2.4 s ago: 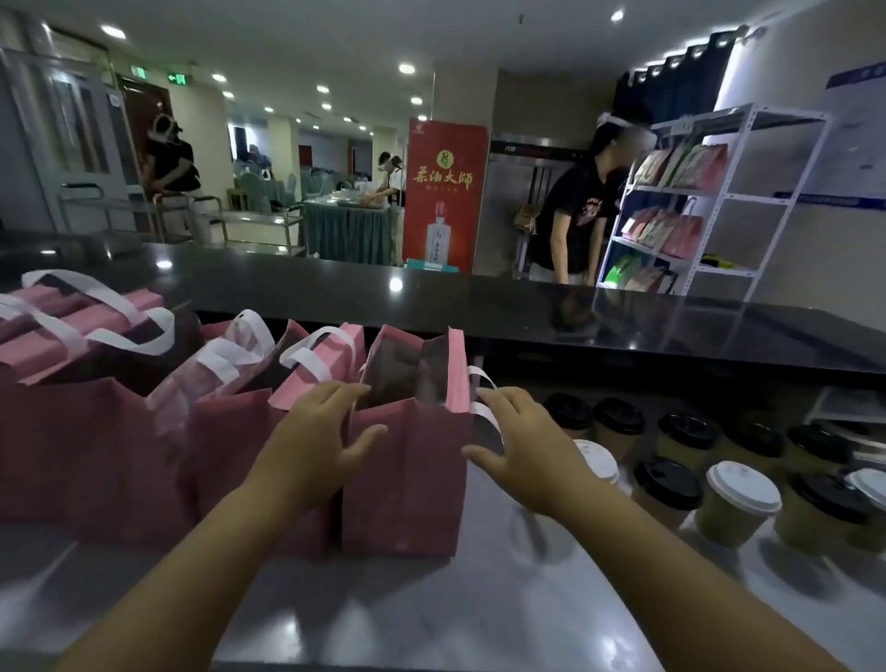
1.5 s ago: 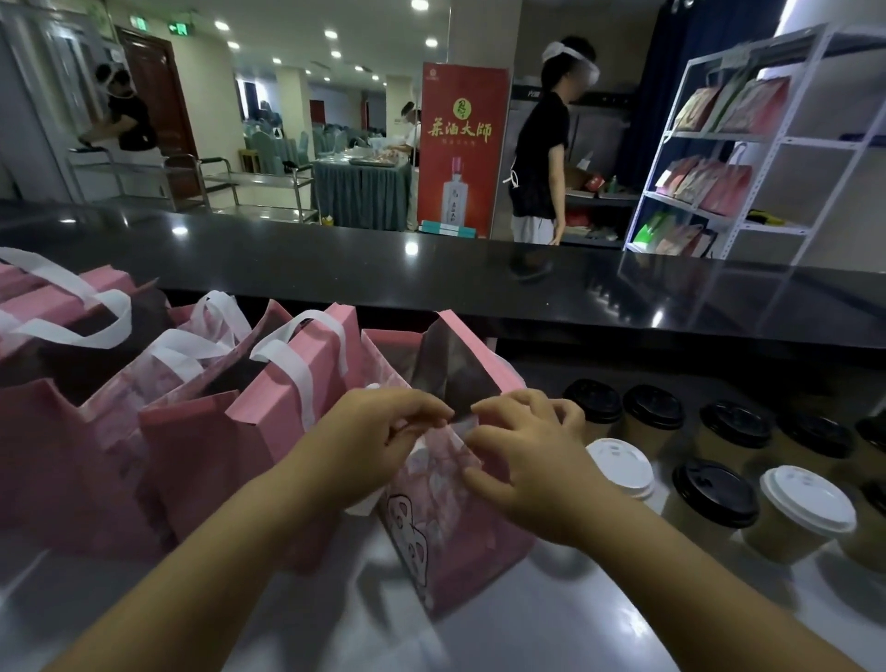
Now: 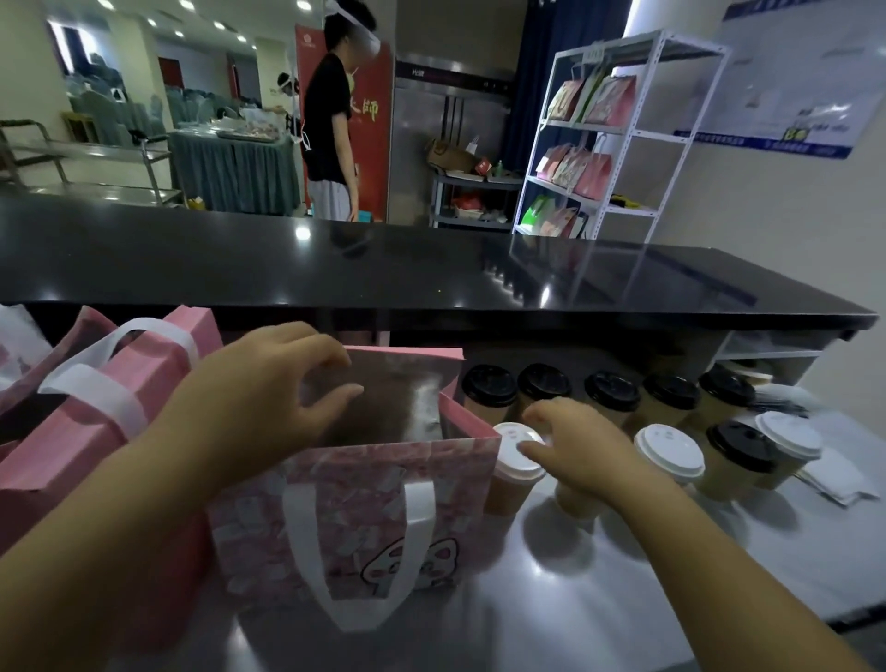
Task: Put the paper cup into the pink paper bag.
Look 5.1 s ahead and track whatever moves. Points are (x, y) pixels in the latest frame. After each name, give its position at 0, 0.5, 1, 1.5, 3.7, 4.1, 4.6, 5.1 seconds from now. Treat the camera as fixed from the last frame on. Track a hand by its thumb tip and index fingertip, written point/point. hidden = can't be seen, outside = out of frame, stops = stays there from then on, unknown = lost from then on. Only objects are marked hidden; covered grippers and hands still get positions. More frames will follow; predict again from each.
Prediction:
pink cat-print bag with white handles: (360, 492) (360, 492) (356, 478) (358, 493) (386, 381) (386, 381) (358, 459) (355, 469)
paper cup with white lid: (512, 468) (515, 450) (495, 286) (352, 400) (320, 475) stops
paper cup with black lid: (489, 395) (489, 395) (489, 395) hidden (484, 390) (479, 369) (391, 274) (374, 417)
left hand: (356, 392)/(348, 368) (383, 399)/(369, 387) (285, 416)/(296, 396) (262, 456)/(279, 389) (384, 328)/(380, 313) (368, 341)/(362, 325) (291, 440)/(295, 383) (285, 496)/(299, 328)
right hand: (520, 441)/(522, 419) (498, 448)/(504, 401) (501, 305)/(511, 219) (349, 435)/(314, 352) (480, 393)/(483, 352) (469, 369)/(476, 334) (428, 250)/(414, 221) (390, 455)/(341, 387)

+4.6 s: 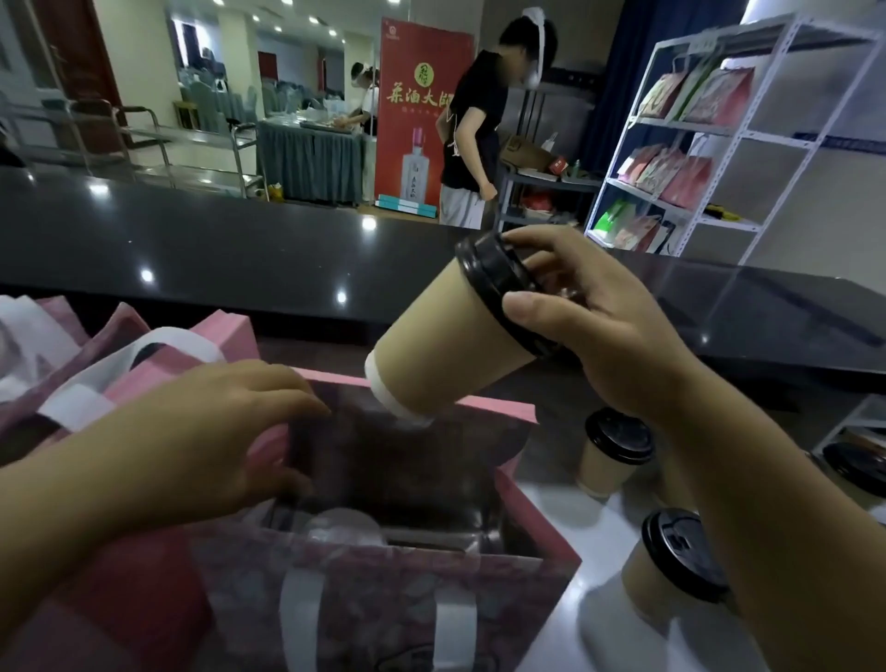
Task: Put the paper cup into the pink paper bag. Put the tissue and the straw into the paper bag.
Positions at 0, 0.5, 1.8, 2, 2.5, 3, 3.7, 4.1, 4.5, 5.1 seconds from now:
pink cat-print bag with white handles: (388, 547) (381, 566) (401, 553) (401, 553) (401, 553) hidden hidden hidden hidden hidden
paper cup with black lid: (457, 330) (419, 505) (426, 549) (428, 558) hidden hidden hidden hidden hidden hidden
left hand: (310, 505)/(325, 424) (286, 601)/(333, 367) (314, 493)/(325, 407) (390, 473)/(391, 409) (850, 671)/(794, 591) outside outside outside outside outside
right hand: (511, 290)/(492, 240) (429, 547)/(377, 440) (420, 512)/(390, 466) (512, 463)/(494, 412) outside/(873, 598) outside outside outside outside outside

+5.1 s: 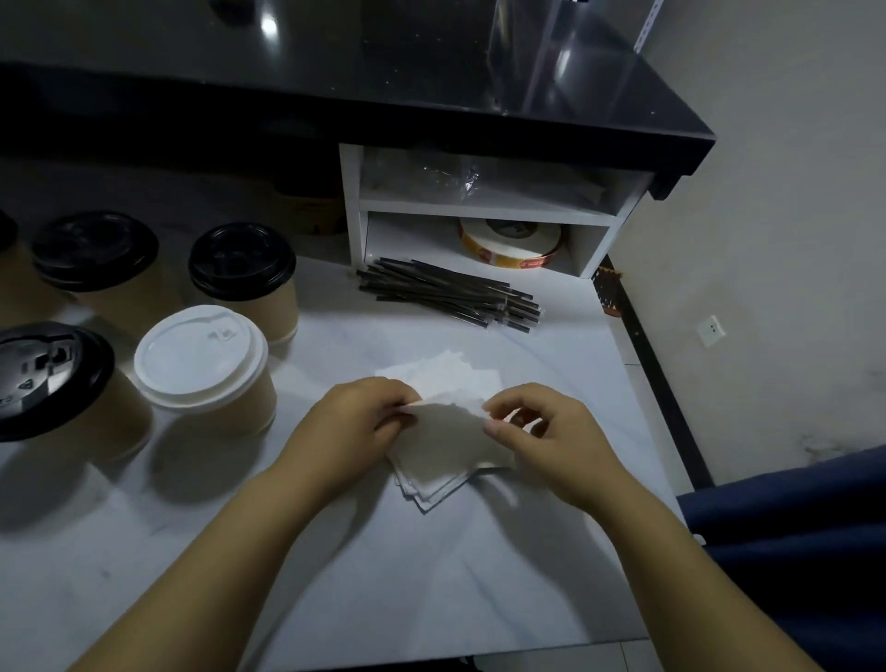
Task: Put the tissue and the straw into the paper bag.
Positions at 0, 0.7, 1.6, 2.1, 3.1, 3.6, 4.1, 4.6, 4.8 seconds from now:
white tissue: (446, 436) (422, 424) (445, 448) (441, 400) (420, 390) (327, 314) outside hidden hidden
black wrapped straws: hidden hidden hidden hidden (449, 269) (383, 178) outside outside hidden
left hand: (402, 415)/(418, 409) (377, 397)/(386, 394) (432, 424)/(409, 365) (426, 365)/(420, 365) (407, 350)/(379, 363) (305, 269)/(320, 248) outside unknown
right hand: (486, 421)/(484, 416) (477, 434)/(495, 419) (505, 433)/(498, 431) (502, 348)/(497, 345) (499, 295)/(495, 308) (470, 245)/(451, 230) outside outside unknown

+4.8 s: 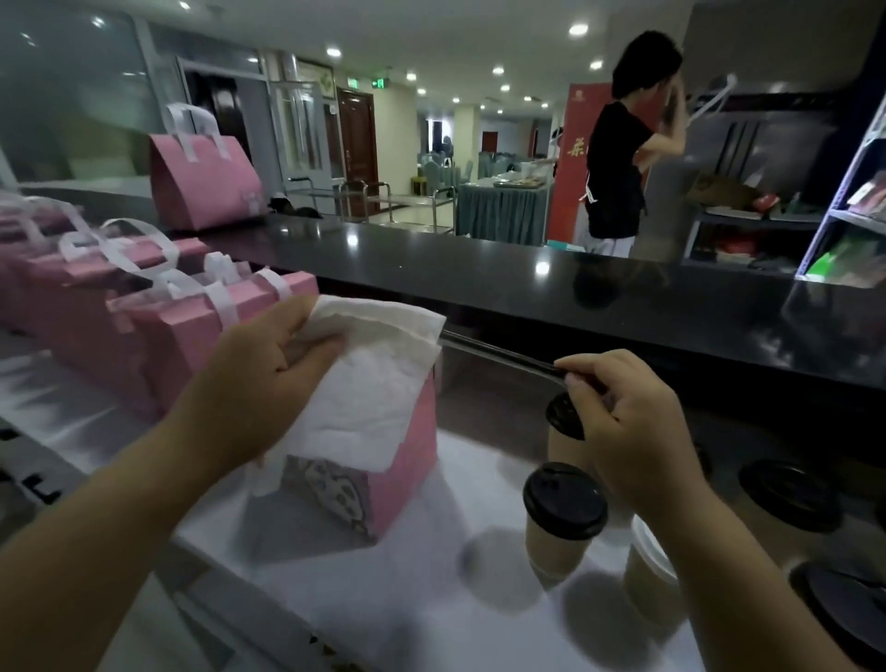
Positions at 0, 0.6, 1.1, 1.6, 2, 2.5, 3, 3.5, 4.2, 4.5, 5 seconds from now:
pink cat-print bag with white handles: (367, 464) (367, 464) (367, 464) (367, 464) (367, 464) (373, 439) (379, 443) (373, 444) (379, 452) (373, 448) (376, 457)
white tissue: (363, 381) (279, 288) (301, 294) (342, 342) hidden hidden hidden hidden hidden hidden hidden
black wrapped straws: (501, 355) (357, 330) (341, 338) (324, 347) (310, 354) hidden hidden hidden hidden hidden hidden
left hand: (341, 339)/(343, 336) (263, 263)/(265, 258) (282, 268)/(292, 258) (281, 314)/(290, 309) (267, 309)/(280, 303) (269, 356)/(294, 322) (277, 362)/(289, 349) (272, 356)/(275, 334) (260, 356)/(284, 346) (264, 352)/(280, 357) (312, 360)/(318, 352)
right hand: (570, 376)/(554, 362) (373, 308)/(368, 300) (321, 310)/(336, 291) (347, 319)/(352, 320) (319, 316)/(349, 315) (334, 387)/(355, 377) (367, 387)/(364, 367) (383, 392)/(368, 372) (414, 397)/(386, 373) (356, 375)/(371, 373) (336, 364)/(349, 358)

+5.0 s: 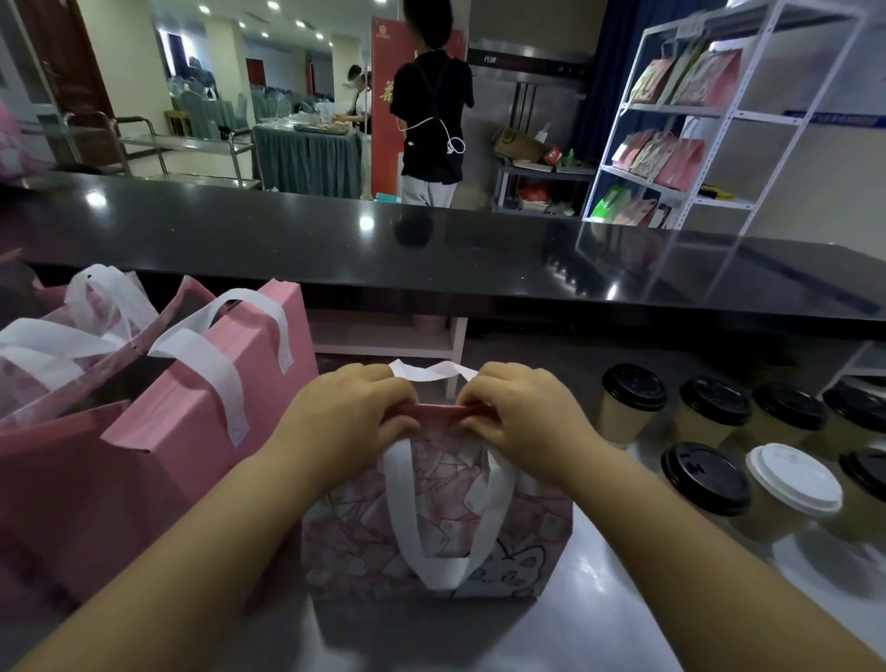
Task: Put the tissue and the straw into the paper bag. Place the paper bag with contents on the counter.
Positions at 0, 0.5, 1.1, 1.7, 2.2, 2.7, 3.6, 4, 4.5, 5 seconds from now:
pink cat-print bag with white handles: (438, 499) (454, 501) (468, 437) (420, 204) (278, 126) (191, 157) (172, 198) (161, 193) (124, 152) (124, 152)
left hand: (422, 419)/(413, 404) (381, 413)/(385, 409) (349, 370)/(384, 356) (142, 18)/outside outside outside outside outside outside (61, 319)/(63, 311)
right hand: (454, 415)/(456, 399) (550, 421)/(549, 424) (624, 355)/(599, 347) outside outside outside (100, 173)/(106, 144) (63, 153)/(94, 128) (50, 132)/(76, 128) (142, 342)/(174, 319)

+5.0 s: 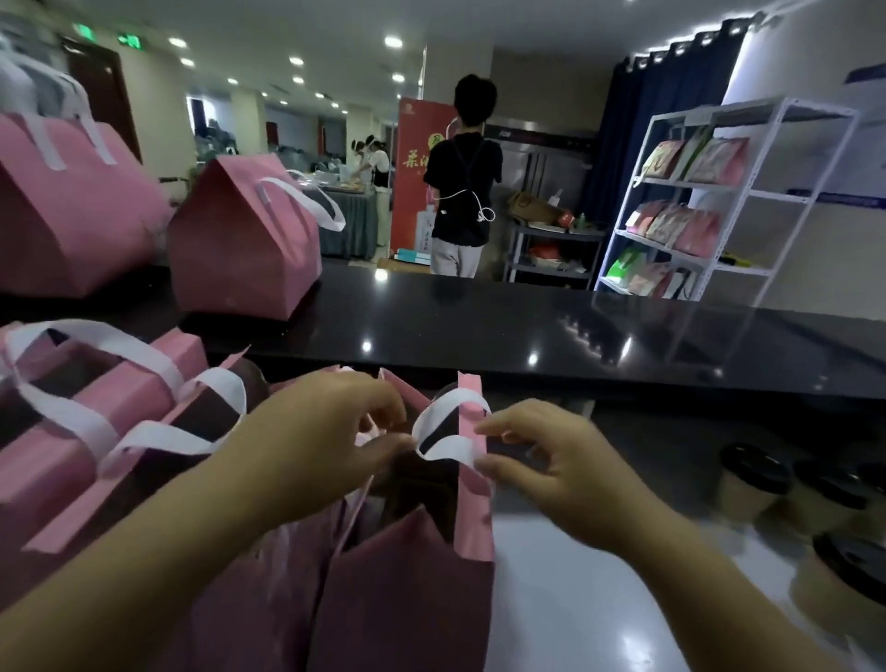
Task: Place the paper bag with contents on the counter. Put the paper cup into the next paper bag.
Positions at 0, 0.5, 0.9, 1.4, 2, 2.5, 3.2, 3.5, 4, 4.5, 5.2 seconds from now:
pink cat-print bag with white handles: (415, 540) (467, 563) (508, 540) (514, 536) (604, 538) (622, 534) (622, 534) (622, 534) (622, 534) (611, 539) (623, 533)
paper cup with black lid: (844, 582) (844, 582) (844, 582) (844, 582) (844, 582) (844, 582) (869, 585) outside outside (698, 423) (671, 481)
left hand: (419, 441)/(407, 431) (436, 478)/(432, 484) (517, 515)/(535, 487) (444, 473)/(453, 424) (558, 488)/(548, 460) (780, 452)/(733, 435) (875, 589)/(834, 567) outside (778, 460)/(766, 437) (574, 457)/(579, 440) (620, 535)/(599, 393)
right hand: (478, 461)/(467, 431) (534, 545)/(500, 488) (602, 475)/(580, 440) (618, 509)/(608, 494) (723, 493)/(712, 484) (830, 502)/(818, 482) (862, 590)/(826, 528) (883, 540)/(851, 479) outside (719, 412)/(670, 360) (686, 511)/(618, 450)

